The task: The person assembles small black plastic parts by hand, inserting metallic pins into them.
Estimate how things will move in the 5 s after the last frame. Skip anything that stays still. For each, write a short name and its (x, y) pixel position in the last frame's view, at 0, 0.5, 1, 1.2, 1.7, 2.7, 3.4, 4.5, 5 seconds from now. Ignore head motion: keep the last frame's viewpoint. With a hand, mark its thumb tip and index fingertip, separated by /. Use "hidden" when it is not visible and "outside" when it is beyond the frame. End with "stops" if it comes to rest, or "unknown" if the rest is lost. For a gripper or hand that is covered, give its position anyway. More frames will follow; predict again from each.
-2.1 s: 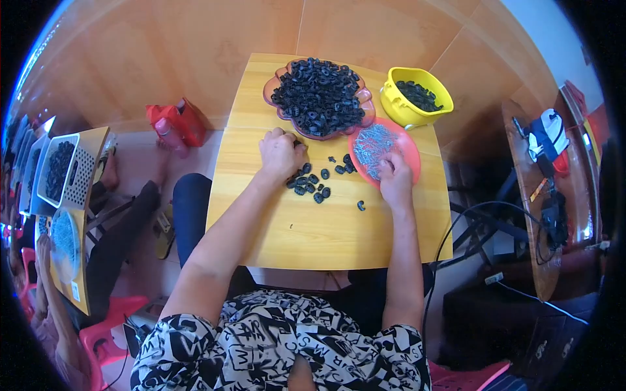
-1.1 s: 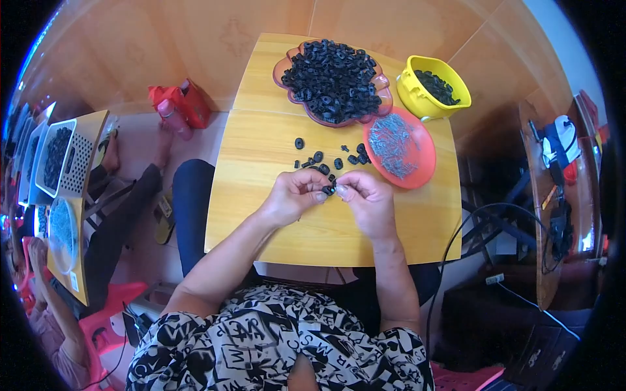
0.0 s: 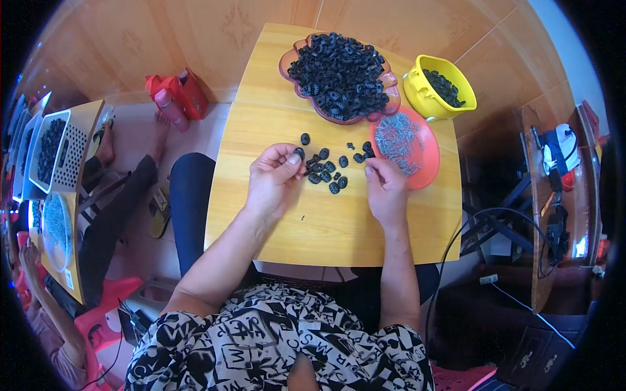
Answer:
black oval plastic part: (299, 152) (298, 152) (310, 161) (320, 174) (324, 178) (330, 192) hidden hidden hidden
black oval plastic part: hidden hidden hidden hidden hidden (300, 172) (300, 172) (298, 165) (317, 177)
left hand: (298, 158)/(299, 152) (297, 156)/(295, 150) (308, 164)/(310, 158) (317, 174)/(322, 166) (322, 180)/(328, 174) (329, 192)/(333, 192) (300, 161)/(295, 149) (299, 174)/(297, 167) (317, 183)/(315, 176)
right hand: (369, 168)/(369, 161) (325, 161)/(321, 156) (337, 163)/(338, 157) (346, 179)/(345, 173) (337, 181)/(335, 176) (334, 194)/(337, 191) (457, 91)/(456, 92) (413, 168)/(414, 162) (403, 168)/(405, 163)

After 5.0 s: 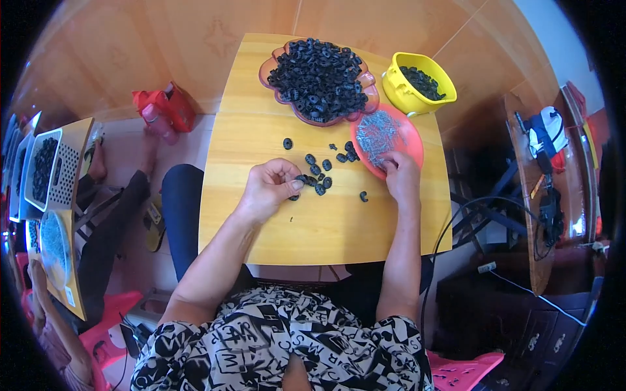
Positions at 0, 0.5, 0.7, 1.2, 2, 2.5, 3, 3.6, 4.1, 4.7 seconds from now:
black oval plastic part: (301, 179) (302, 181) (312, 188) (318, 193) (276, 155) (281, 159) (309, 182) (312, 187) (312, 191) (319, 200)
small black plastic insert: (286, 164) (286, 164) (286, 164) (286, 164) hidden hidden (325, 182) (317, 187) hidden hidden
thin metal pin: hidden (395, 161) (365, 173) (325, 194) hidden hidden hidden hidden hidden hidden
left hand: (302, 184)/(299, 177) (302, 185)/(300, 177) (308, 192)/(309, 181) (315, 196)/(318, 187) (273, 163)/(276, 152) (272, 163)/(277, 153) (303, 185)/(308, 176) (307, 189)/(312, 180) (311, 192)/(315, 189) (316, 198)/(320, 196)
right hand: (386, 163)/(388, 158) (396, 163)/(396, 156) (371, 175)/(369, 167) (331, 197)/(329, 190) (322, 170)/(323, 167) (297, 167)/(294, 161) (333, 187)/(327, 177) (325, 192)/(323, 186) (322, 194)/(322, 192) (324, 203)/(322, 198)

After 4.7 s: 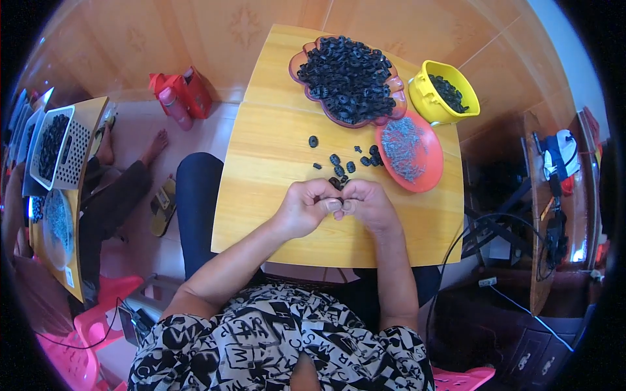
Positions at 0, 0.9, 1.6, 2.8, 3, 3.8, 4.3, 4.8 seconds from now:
black oval plastic part: (340, 202) (335, 191) (335, 183) hidden hidden hidden hidden hidden
black oval plastic part: (319, 183) (319, 183) (319, 183) (319, 183) (319, 183) (300, 151) (325, 175) (328, 185)
small black plastic insert: (317, 166) (317, 166) (317, 166) (317, 166) (317, 166) (336, 173) (349, 179) hidden
left hand: (338, 201)/(342, 199) (331, 189)/(335, 184) (327, 185)/(330, 176) (294, 160)/(292, 155) (311, 177)/(310, 169) (300, 152)/(298, 149) (322, 176)/(325, 168) (327, 190)/(330, 180)
right hand: (345, 206)/(343, 201) (340, 195)/(340, 191) (352, 182)/(345, 177) (432, 146)/(427, 145) (407, 174)/(404, 171) (323, 170)/(319, 167) (354, 177)/(353, 172) (362, 189)/(362, 190)

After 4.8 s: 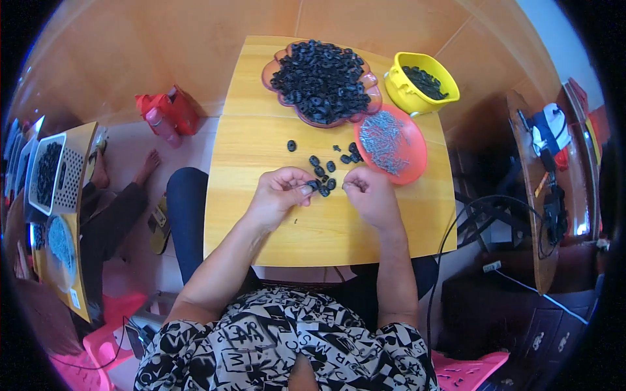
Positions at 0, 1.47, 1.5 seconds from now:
right hand: (346, 187)/(346, 188) (412, 157)/(412, 148) (414, 157)/(414, 147)

